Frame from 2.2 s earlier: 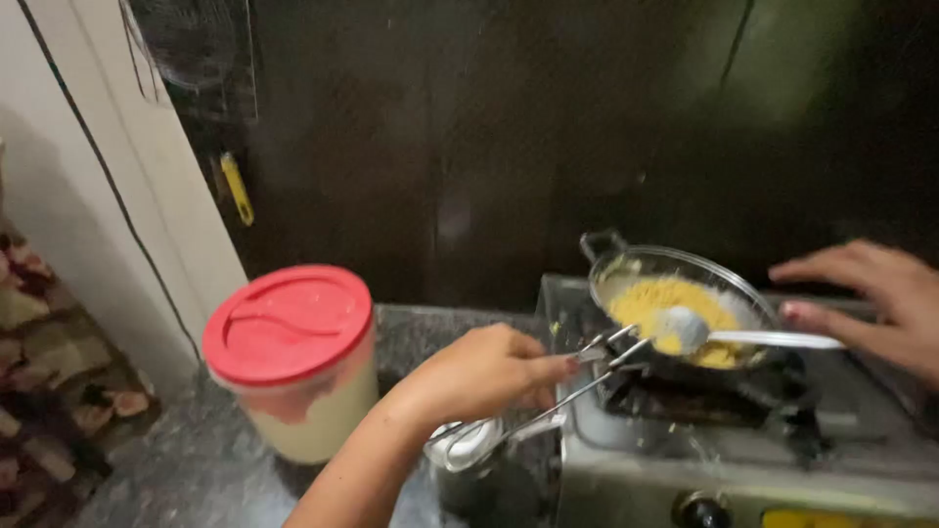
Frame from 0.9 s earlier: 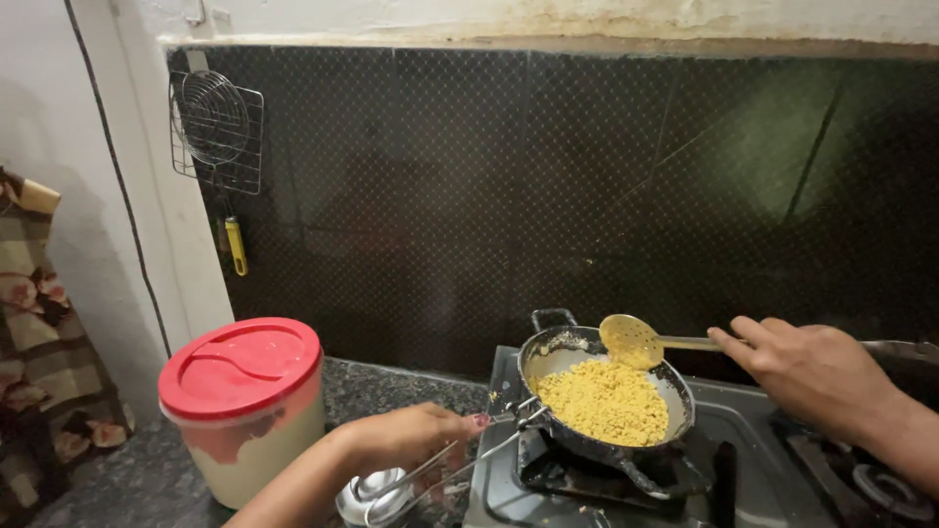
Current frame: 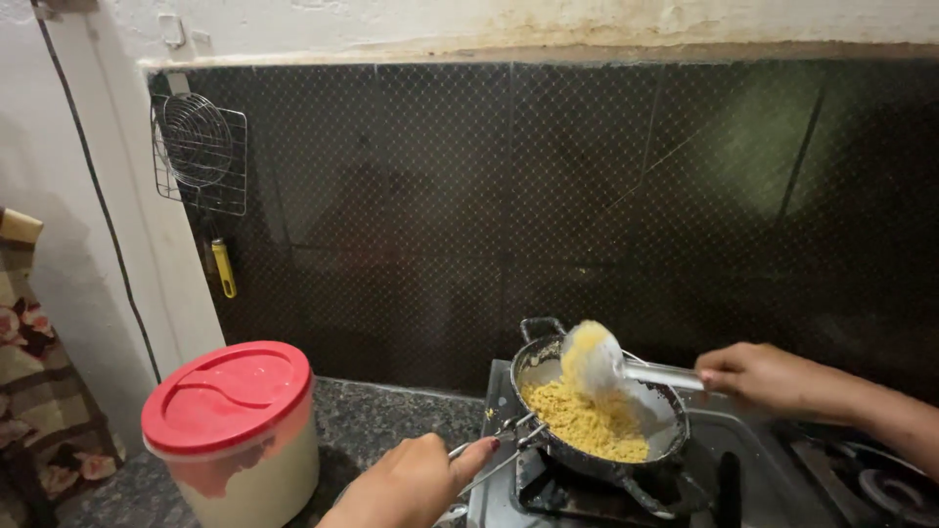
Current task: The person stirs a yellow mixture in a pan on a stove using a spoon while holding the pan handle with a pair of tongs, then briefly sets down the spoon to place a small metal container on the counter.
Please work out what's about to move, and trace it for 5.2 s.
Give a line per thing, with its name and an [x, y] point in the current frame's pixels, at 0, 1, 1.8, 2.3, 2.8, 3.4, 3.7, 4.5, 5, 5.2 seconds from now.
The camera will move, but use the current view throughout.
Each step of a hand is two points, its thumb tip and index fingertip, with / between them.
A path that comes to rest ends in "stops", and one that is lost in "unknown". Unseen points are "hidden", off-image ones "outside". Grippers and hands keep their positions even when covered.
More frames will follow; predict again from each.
long metal slotted spoon: [701, 381] [753, 397] [702, 382] [747, 397] [717, 403] [693, 377] [725, 348] [723, 386] [753, 378] [749, 406]
metal wire tongs: [462, 466] [463, 457] [465, 459] [454, 450] stops
left hand: [486, 444]/[432, 478] [463, 466]/[483, 435] [453, 468]/[491, 434] [475, 430]/[407, 490] [476, 429]/[413, 486] [476, 430]/[414, 485] [476, 429]/[416, 474] [481, 431]/[423, 493] [483, 420]/[426, 483] [484, 418]/[425, 481]
right hand: [701, 378]/[712, 396] [745, 416]/[726, 407] [699, 386]/[692, 390] [722, 410]/[720, 392] [702, 412]/[678, 399] [706, 385]/[666, 379] [734, 358]/[689, 339] [724, 409]/[685, 380] [740, 396]/[726, 386] [725, 426]/[716, 419]

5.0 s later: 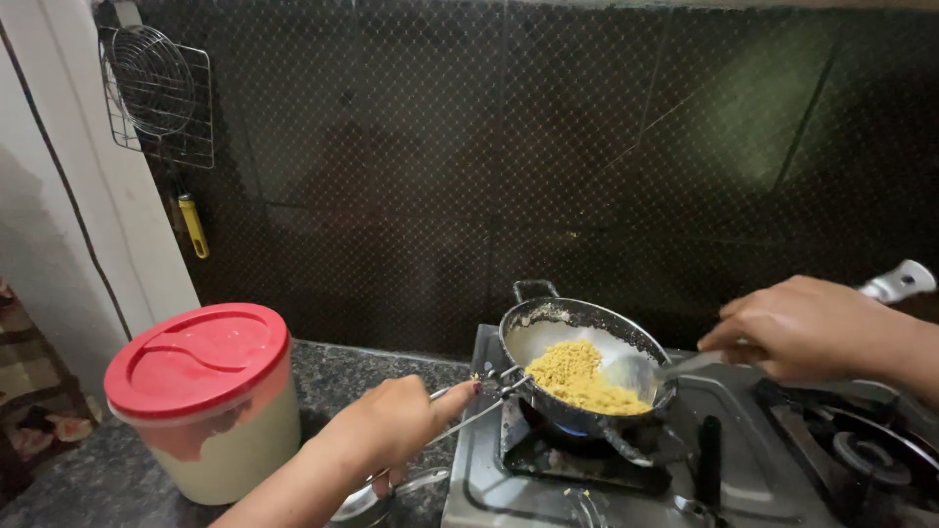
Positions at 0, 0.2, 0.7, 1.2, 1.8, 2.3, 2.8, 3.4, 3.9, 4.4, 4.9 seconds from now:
long metal slotted spoon: [748, 345] [743, 372] [677, 370] [659, 345] [653, 374] [676, 339] [684, 352] [745, 380] [678, 373] [718, 376] [692, 392]
right hand: [734, 362]/[719, 353] [718, 392]/[708, 386] [656, 367]/[655, 378] [654, 354]/[636, 340] [644, 382]/[624, 362] [719, 363]/[667, 325] [724, 373]/[648, 354] [740, 392]/[714, 373] [666, 370]/[682, 395] [681, 383]/[664, 370] [682, 401]/[653, 390]

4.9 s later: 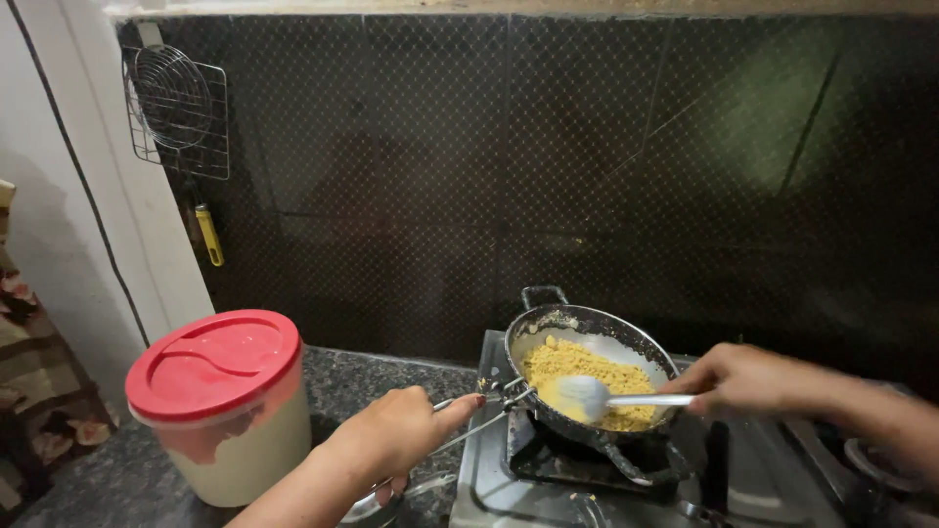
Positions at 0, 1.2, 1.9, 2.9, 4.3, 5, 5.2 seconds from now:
long metal slotted spoon: [704, 400] [761, 339] [717, 368] [737, 334] [712, 391] [671, 344] [718, 333]
right hand: [694, 409]/[664, 398] [752, 359]/[730, 342] [729, 392]/[663, 356] [736, 355]/[685, 321] [685, 394]/[673, 381] [663, 363]/[632, 346] [726, 350]/[682, 343]

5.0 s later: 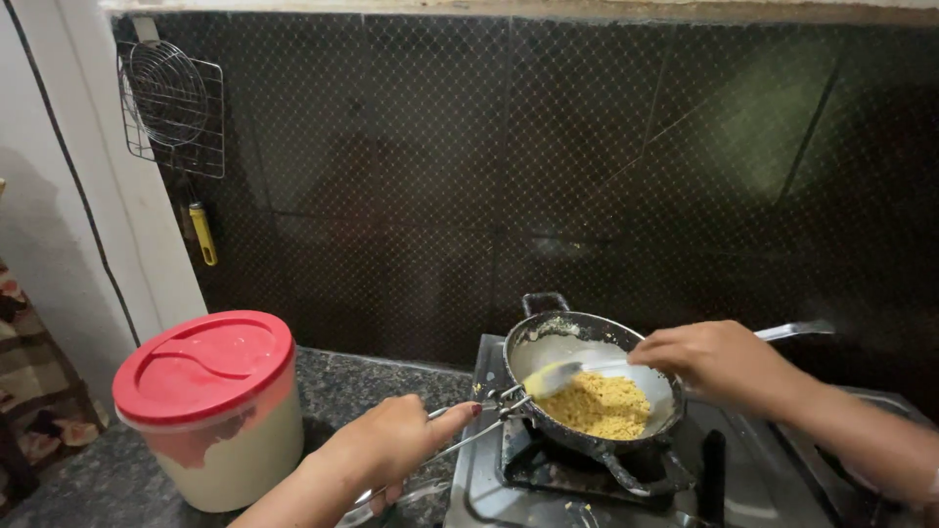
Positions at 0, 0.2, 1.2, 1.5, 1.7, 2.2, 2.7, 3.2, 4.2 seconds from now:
long metal slotted spoon: [668, 353] [715, 343] [729, 408] [690, 397] [697, 379] [737, 356] [753, 383] [671, 398] [710, 379]
right hand: [660, 373]/[629, 355] [723, 360]/[678, 353] [712, 417]/[706, 407] [671, 397]/[693, 419] [683, 372]/[703, 398] [718, 375]/[692, 352] [734, 402]/[710, 395] [647, 397]/[649, 414] [686, 389]/[666, 370]

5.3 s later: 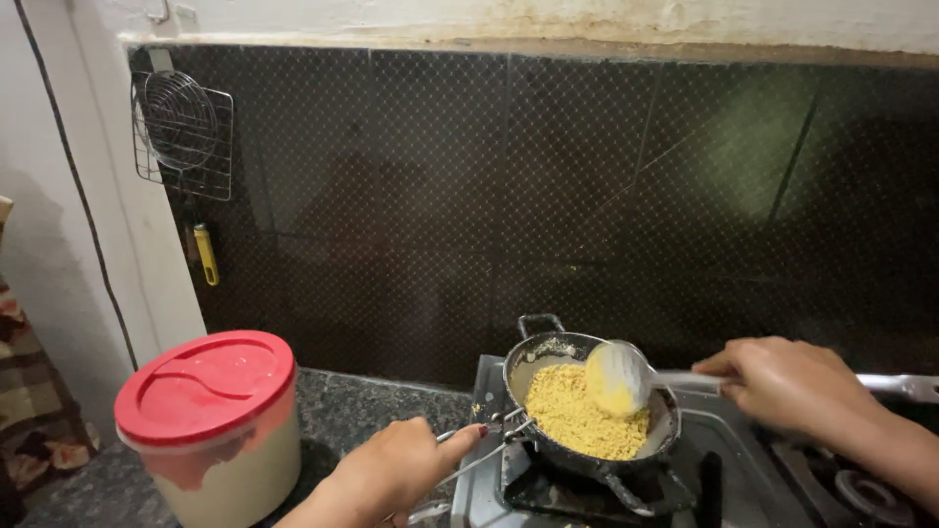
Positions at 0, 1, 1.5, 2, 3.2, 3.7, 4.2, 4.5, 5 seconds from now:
long metal slotted spoon: [741, 384] [725, 362] [703, 424] [665, 371] [676, 387] [684, 395] [679, 410] [698, 393] [714, 386]
left hand: [474, 426]/[415, 491] [481, 431]/[420, 493] [481, 428]/[415, 493] [479, 426]/[413, 494] [475, 429]/[411, 496] [479, 431]/[422, 501] [476, 436]/[418, 500] [466, 459]/[458, 451] [481, 448]/[430, 479]
right hand: [725, 397]/[708, 382] [720, 380]/[677, 347] [683, 437]/[673, 435] [658, 372]/[671, 394] [696, 395]/[656, 373] [714, 420]/[649, 380] [709, 439]/[657, 408] [732, 422]/[668, 379] [713, 404]/[664, 388]

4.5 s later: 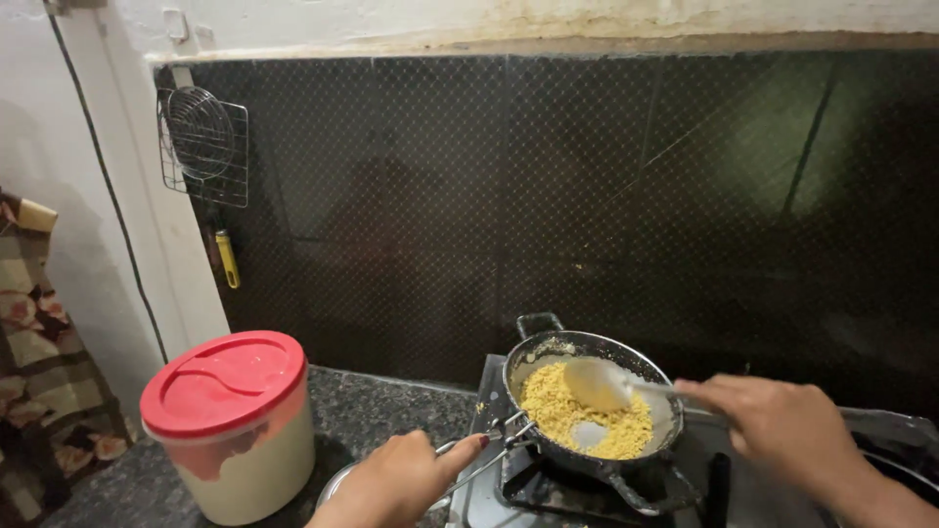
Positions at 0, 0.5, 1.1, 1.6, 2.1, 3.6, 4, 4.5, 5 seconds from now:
long metal slotted spoon: [704, 396] [719, 388] [754, 405] [689, 413] [702, 411] [656, 323] [634, 360] [685, 393] [670, 385]
metal wire tongs: [453, 463] [459, 468] [458, 465] [458, 463] [454, 462] [466, 469] [488, 491] [494, 513] [500, 525]
left hand: [464, 459]/[459, 452] [477, 448]/[430, 478] [475, 445]/[417, 476] [478, 443]/[418, 476] [469, 460]/[467, 453] [480, 458]/[454, 466] [499, 471]/[449, 513] [523, 509]/outside [506, 506]/outside
right hand: [740, 425]/[673, 382] [718, 407]/[666, 390] [744, 420]/[714, 401] [664, 403]/[670, 422] [686, 420]/[662, 404] [674, 274]/[685, 249] [618, 365]/[619, 356] [663, 400]/[661, 390] [649, 392]/[642, 378]

